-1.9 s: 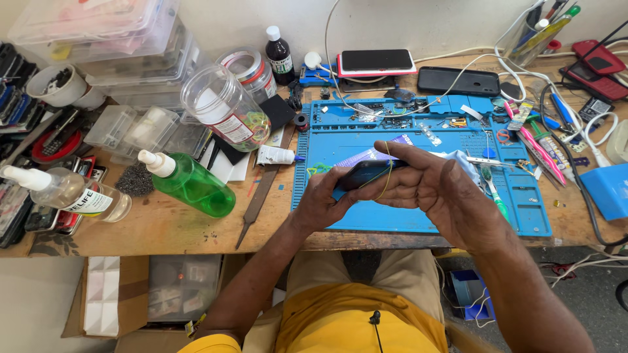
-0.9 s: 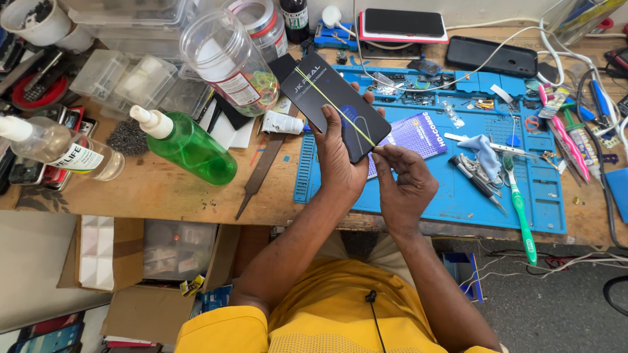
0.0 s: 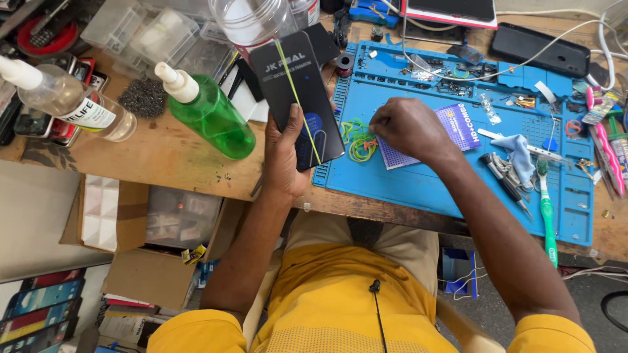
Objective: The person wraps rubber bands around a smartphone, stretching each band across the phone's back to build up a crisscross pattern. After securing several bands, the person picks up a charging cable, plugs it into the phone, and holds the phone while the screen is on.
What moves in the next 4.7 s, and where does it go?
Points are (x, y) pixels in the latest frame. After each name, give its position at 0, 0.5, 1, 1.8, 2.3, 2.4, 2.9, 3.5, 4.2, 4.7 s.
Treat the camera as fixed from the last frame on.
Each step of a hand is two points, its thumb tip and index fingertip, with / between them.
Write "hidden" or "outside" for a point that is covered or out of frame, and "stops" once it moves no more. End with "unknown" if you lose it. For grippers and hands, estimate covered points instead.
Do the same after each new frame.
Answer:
black smartphone: (296, 100) (360, 137) (377, 152) (367, 137) (365, 136) (363, 139) (364, 135) (327, 73) (326, 86) (327, 78)
yellow-green rubber band: (297, 100) (359, 138) (376, 155) (366, 140) (365, 139) (364, 141) (363, 140) (320, 70) (316, 76) (313, 81)
green rubber band: (372, 131) (416, 79) (409, 107) (390, 125) (383, 132) (381, 134) (379, 136) (374, 167) (410, 204) (382, 182)
left hand: (296, 104)/(303, 84) (367, 125)/(367, 113) (396, 140)/(400, 98) (381, 114)/(376, 82) (376, 109)/(370, 73) (373, 99)/(367, 78) (370, 95)/(362, 84) (351, 82)/(342, 73) (321, 99)/(329, 85) (350, 106)/(351, 91)
right hand: (374, 130)/(375, 126) (415, 89)/(417, 79) (422, 110)/(420, 102) (410, 160)/(408, 154) (395, 181)/(389, 177) (394, 183)/(388, 178) (388, 184)/(386, 178) (398, 266)/(407, 245) (531, 261)/(472, 226) (418, 229)/(394, 208)

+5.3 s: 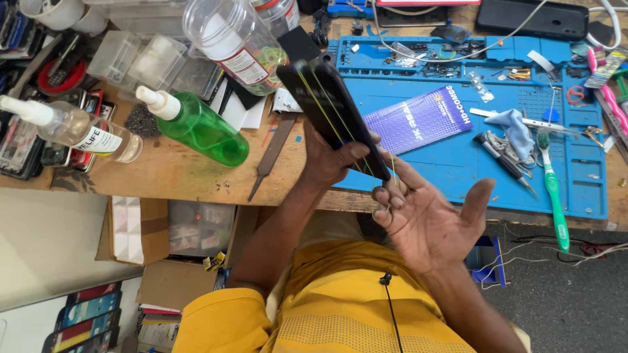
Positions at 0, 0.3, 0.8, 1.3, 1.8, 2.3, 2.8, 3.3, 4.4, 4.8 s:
black smartphone: (339, 120) (378, 154) (327, 91) (331, 102) (376, 164) (383, 173) (395, 156) (366, 112) (281, 129) (287, 144)
yellow-green rubber band: (303, 82) (309, 85) (318, 89) hidden hidden hidden hidden hidden hidden hidden
green rubber band: (391, 176) (439, 145) (372, 170) (379, 182) (404, 164) (426, 174) (412, 156) (378, 107) (292, 120) (298, 139)
left hand: (362, 141)/(357, 120) (383, 177)/(382, 149) (345, 109)/(345, 101) (344, 123)/(347, 108) (383, 187)/(381, 160) (380, 185)/(379, 169) (390, 176)/(386, 156) (370, 108)/(379, 92) (243, 127)/(287, 101) (253, 137)/(290, 108)
right hand: (503, 179)/(384, 162) outside/(432, 140) (385, 207)/(381, 206) (487, 196)/(384, 169) (573, 180)/(411, 164) (563, 176)/(419, 160) (483, 162)/(464, 124) (409, 164)/(425, 158) (369, 137)/(367, 128) (358, 115)/(358, 111)

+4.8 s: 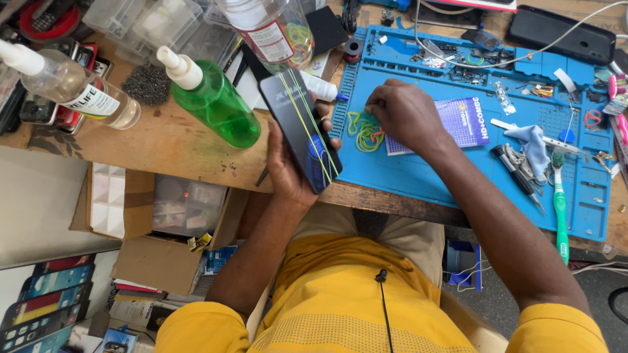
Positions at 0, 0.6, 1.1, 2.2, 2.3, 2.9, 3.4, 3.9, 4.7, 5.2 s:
black smartphone: (301, 130) (378, 132) (393, 131) (373, 117) (373, 118) (371, 117) (375, 109) (342, 61) (351, 94) (400, 152)
green rubber band: (369, 113) (433, 67) (428, 93) (385, 115) (384, 117) (383, 118) (388, 105) (393, 180) (397, 190) (454, 169)
left hand: (267, 119)/(308, 93) (385, 116)/(372, 94) (412, 119)/(417, 82) (379, 58)/(378, 56) (380, 58)/(379, 59) (383, 61)/(387, 54) (388, 94)/(374, 68) (351, 63)/(341, 46) (349, 108)/(347, 67) (394, 172)/(390, 138)
right hand: (371, 109)/(372, 105) (433, 79)/(442, 61) (442, 99)/(446, 83) (395, 165)/(388, 163) (393, 169)/(388, 166) (388, 170)/(383, 169) (396, 161)/(389, 160) (411, 263)/(422, 247) (531, 209)/(403, 162) outside/(440, 139)

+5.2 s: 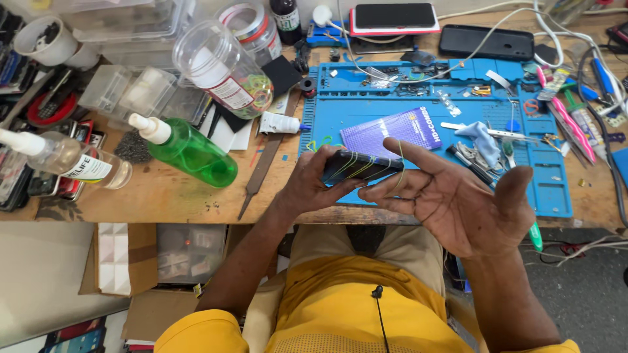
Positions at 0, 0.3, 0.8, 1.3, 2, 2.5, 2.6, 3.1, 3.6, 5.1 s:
black smartphone: (361, 166) (371, 169) (336, 126) (307, 125) (282, 156) (289, 166) (286, 171) (309, 168) (312, 171) (355, 162)
green rubber band: (398, 172) (398, 170) (347, 121) (317, 120) hidden hidden hidden hidden hidden hidden
green rubber band: hidden hidden hidden hidden hidden (339, 155) (339, 145) (356, 116) (362, 119) (378, 127)
left hand: (361, 185)/(349, 155) (366, 185)/(357, 159) (339, 127)/(334, 106) (261, 126)/(300, 96) (261, 147)/(258, 136) (265, 156)/(262, 143) (267, 155)/(267, 144) (286, 150)/(290, 141) (292, 146)/(298, 138) (360, 163)/(367, 121)
right hand: (533, 175)/(388, 148) (496, 161)/(384, 148) (391, 163)/(397, 154) (387, 155)/(394, 140) (342, 137)/(341, 134) (346, 150)/(344, 147) (339, 142)/(335, 138) (362, 116)/(360, 115) (368, 118)/(368, 115) (386, 131)/(389, 123)

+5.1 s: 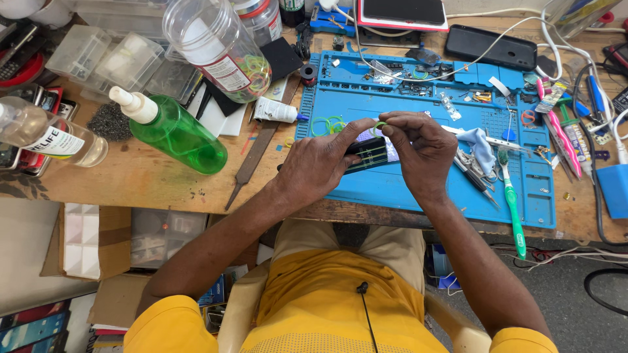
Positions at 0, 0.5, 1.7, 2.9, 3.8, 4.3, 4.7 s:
black smartphone: (351, 159) (345, 155) (346, 158) (347, 165) (346, 149) (336, 163) (310, 138)
green rubber band: (379, 125) (394, 143) (384, 147) (370, 146) (407, 202) (371, 184) (378, 196)
left hand: (356, 160)/(369, 117) (353, 154)/(361, 126) (359, 150)/(366, 122) (364, 146)/(359, 136) (365, 163)/(355, 141) (365, 171)/(362, 147) (345, 138)/(340, 121)
right hand: (386, 129)/(390, 122) (420, 156)/(418, 154) (398, 172)/(401, 165) (383, 164)/(381, 161) (558, 242)/(461, 191) (374, 258)/(361, 204) (423, 255)/(405, 247)

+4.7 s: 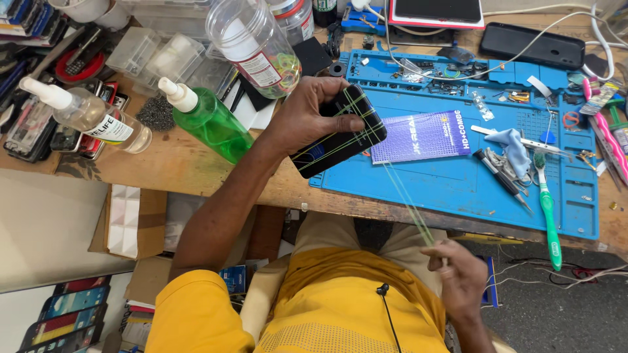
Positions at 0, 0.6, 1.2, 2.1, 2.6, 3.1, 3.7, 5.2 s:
black smartphone: (337, 132) (347, 172) (335, 144) (353, 174) (335, 153) (374, 172) (362, 165) (396, 174)
green rubber band: (402, 196) (399, 188) (387, 192) (394, 191) (382, 191) (409, 208) (390, 150) (395, 130)
left hand: (371, 133)/(366, 116) (379, 195)/(372, 172) (363, 146)/(364, 126) (381, 189)/(383, 172) (361, 152)/(361, 134) (383, 189)/(384, 168) (397, 163)/(399, 146) (372, 133)/(388, 115)
right hand: (448, 258)/(429, 249) (406, 253)/(400, 188) (397, 251)/(405, 243) (397, 227)/(390, 198) (396, 243)/(400, 235) (524, 237)/(430, 193) (435, 181)/(437, 165) (412, 168)/(417, 143)

